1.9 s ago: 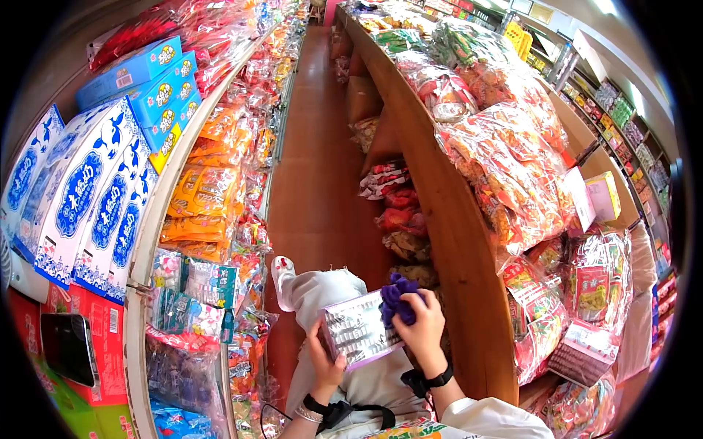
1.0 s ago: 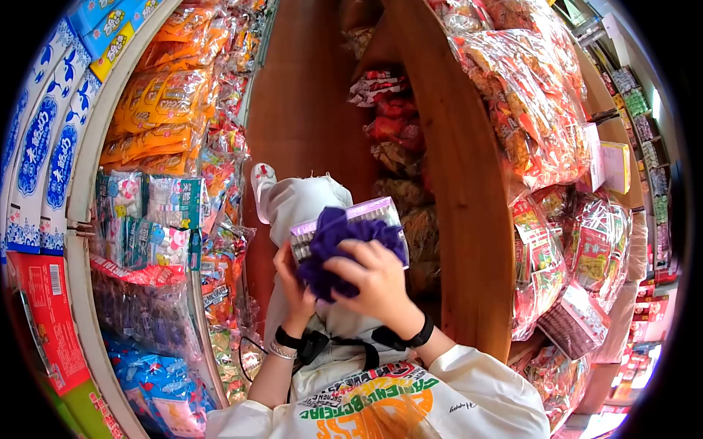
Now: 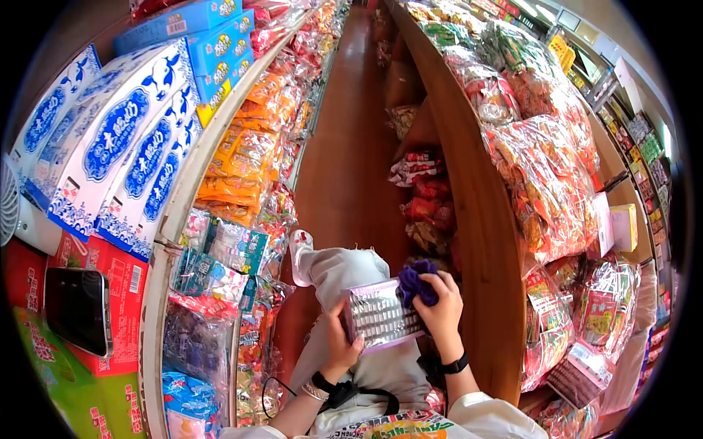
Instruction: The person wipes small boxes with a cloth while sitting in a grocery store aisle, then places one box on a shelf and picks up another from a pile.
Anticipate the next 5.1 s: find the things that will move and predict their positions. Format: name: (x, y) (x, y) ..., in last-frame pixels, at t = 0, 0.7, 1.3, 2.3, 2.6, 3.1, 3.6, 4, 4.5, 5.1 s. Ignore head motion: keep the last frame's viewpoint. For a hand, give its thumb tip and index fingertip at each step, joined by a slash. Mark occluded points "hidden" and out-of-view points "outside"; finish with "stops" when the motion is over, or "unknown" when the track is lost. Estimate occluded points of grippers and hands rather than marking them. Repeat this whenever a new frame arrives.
dark purple cloth: (417, 282) (426, 311) (426, 300) (435, 281) (430, 286) (428, 288) (396, 295) (413, 291) (406, 283) (389, 291)
left hand: (363, 333)/(340, 299) (371, 337)/(348, 300) (364, 336)/(340, 299) (351, 330)/(337, 293) (347, 331)/(332, 292) (368, 331)/(345, 293) (362, 332)/(341, 297) (366, 332)/(340, 292) (370, 329)/(343, 292) (364, 331)/(337, 292)
right hand: (414, 296)/(418, 277) (416, 334)/(424, 318) (429, 318)/(435, 301) (435, 280)/(433, 275) (431, 290)/(430, 285) (424, 301)/(432, 286) (398, 316)/(402, 296) (406, 312)/(412, 293) (396, 300)/(403, 281) (377, 320)/(377, 302)

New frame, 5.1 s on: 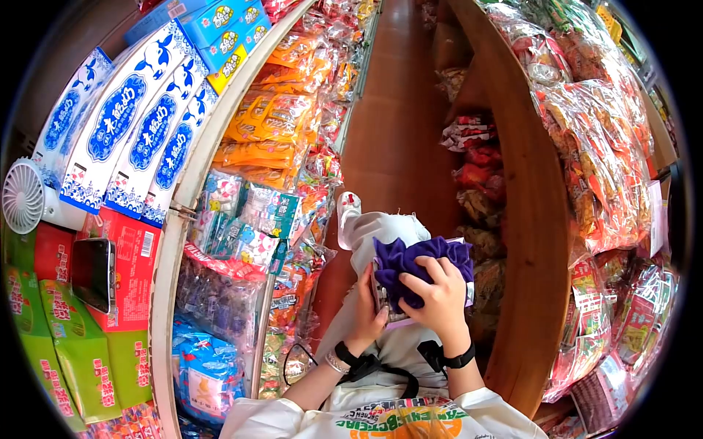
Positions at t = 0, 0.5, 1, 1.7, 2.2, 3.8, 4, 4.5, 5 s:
purple candy box: (401, 294) (395, 293) (394, 293) (417, 287) (410, 288) stops
dark purple cloth: (420, 263) (424, 259) (423, 257) (406, 271) (409, 265) (418, 260) stops
right hand: (404, 295)/(405, 276) (400, 281)/(404, 261) (401, 278)/(403, 258) (400, 309)/(395, 291) (395, 293)/(395, 273) (397, 284)/(399, 264) stops

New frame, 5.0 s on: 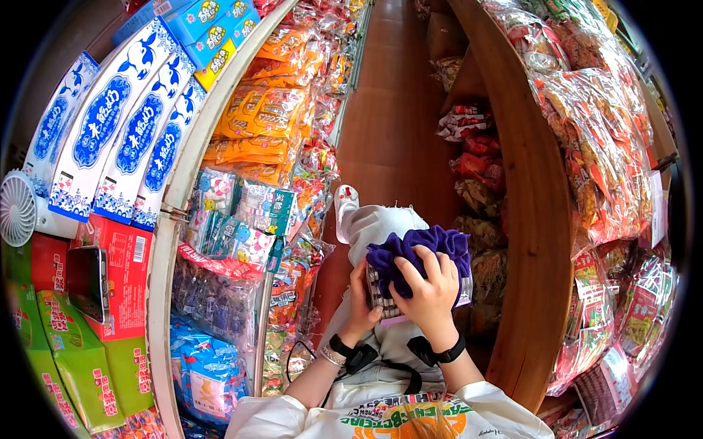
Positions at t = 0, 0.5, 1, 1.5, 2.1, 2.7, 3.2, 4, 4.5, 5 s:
purple candy box: (406, 285) (407, 286) (407, 286) (407, 285) (416, 284) (415, 287) (421, 284) (411, 294) (408, 303) (415, 306)
dark purple cloth: (417, 254) (418, 254) (418, 255) (434, 249) (455, 268) (423, 260) (469, 262) (456, 257) (454, 256) (467, 269)

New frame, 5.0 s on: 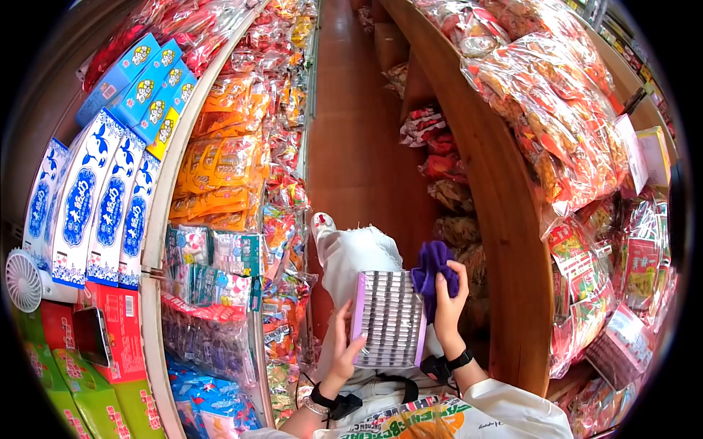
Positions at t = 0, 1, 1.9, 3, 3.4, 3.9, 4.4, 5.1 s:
purple candy box: (389, 319) (369, 294) (368, 310) (374, 303) (331, 264) (338, 288) (328, 284) (172, 364)
dark purple cloth: (435, 274) (427, 282) (417, 263) (443, 291) (435, 311) (361, 357) (362, 345) (423, 341)
left hand: (364, 335)/(351, 299) (373, 336)/(336, 307) (333, 317)/(317, 299) (336, 314)/(327, 293) (283, 303)/(311, 288) (252, 333)/(277, 300) (258, 352)/(267, 314) outside/(95, 399)
right hand: (438, 271)/(442, 261) (432, 283)/(439, 272) (423, 263)/(428, 251) (443, 308)/(447, 291) (442, 314)/(447, 299) (370, 334)/(363, 303) (326, 285)/(319, 252) (448, 341)/(424, 302)

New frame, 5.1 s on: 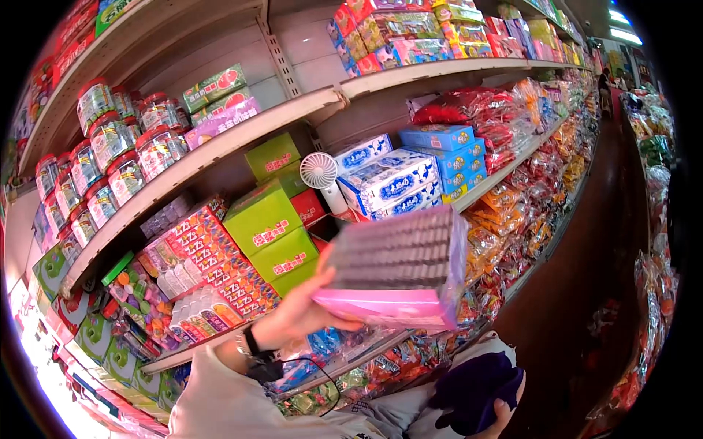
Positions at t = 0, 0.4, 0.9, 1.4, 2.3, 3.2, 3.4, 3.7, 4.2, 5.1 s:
purple candy box: (393, 270) (231, 80) (216, 88) (222, 91) (210, 100) (209, 98) (211, 91) stops
dark purple cloth: (475, 393) (522, 398) (529, 402) (529, 399) (527, 402) (529, 405) (525, 407) (523, 398) (502, 435) outside
left hand: (325, 263)/(333, 239) (172, 87)/(197, 96) (193, 106)/(196, 90) (226, 91)/(221, 70) (202, 97)/(216, 78) (205, 93)/(223, 69) (269, 34)/(283, 10) (601, 69)/(595, 28) unknown
right hand: (484, 404)/(498, 376) (540, 404)/(552, 384) (545, 410)/(558, 388) (548, 405)/(561, 387) (548, 403)/(560, 387) (546, 406)/(557, 393) (541, 402)/(560, 389) (535, 392)/(545, 385) (530, 419)/(540, 413) (517, 437)/(531, 431)

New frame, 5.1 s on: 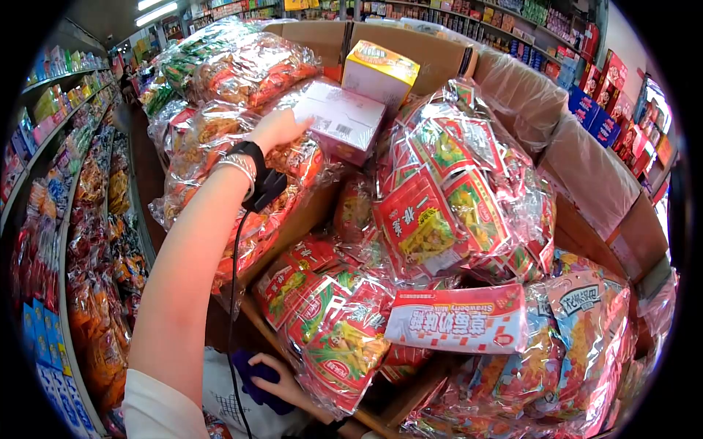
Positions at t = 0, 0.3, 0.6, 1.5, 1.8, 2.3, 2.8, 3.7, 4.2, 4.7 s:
dark purple cloth: (259, 381) (266, 375) (256, 385) (233, 374) (189, 427) (180, 399) stops
purple candy box: (341, 119) (345, 123) (349, 110) (196, 401) (194, 395) (197, 415) (201, 424) stops
left hand: (313, 116)/(290, 102) (321, 123)/(293, 108) (342, 96)/(313, 63) (219, 438)/(214, 434) (238, 438)/(218, 427) outside/(178, 436) unknown
right hand: (251, 376)/(250, 362) (252, 371)/(250, 358) (247, 383)/(243, 369) (228, 363)/(225, 352) (201, 435)/(185, 425) (188, 413)/(172, 403) (185, 413)/(171, 404) stops

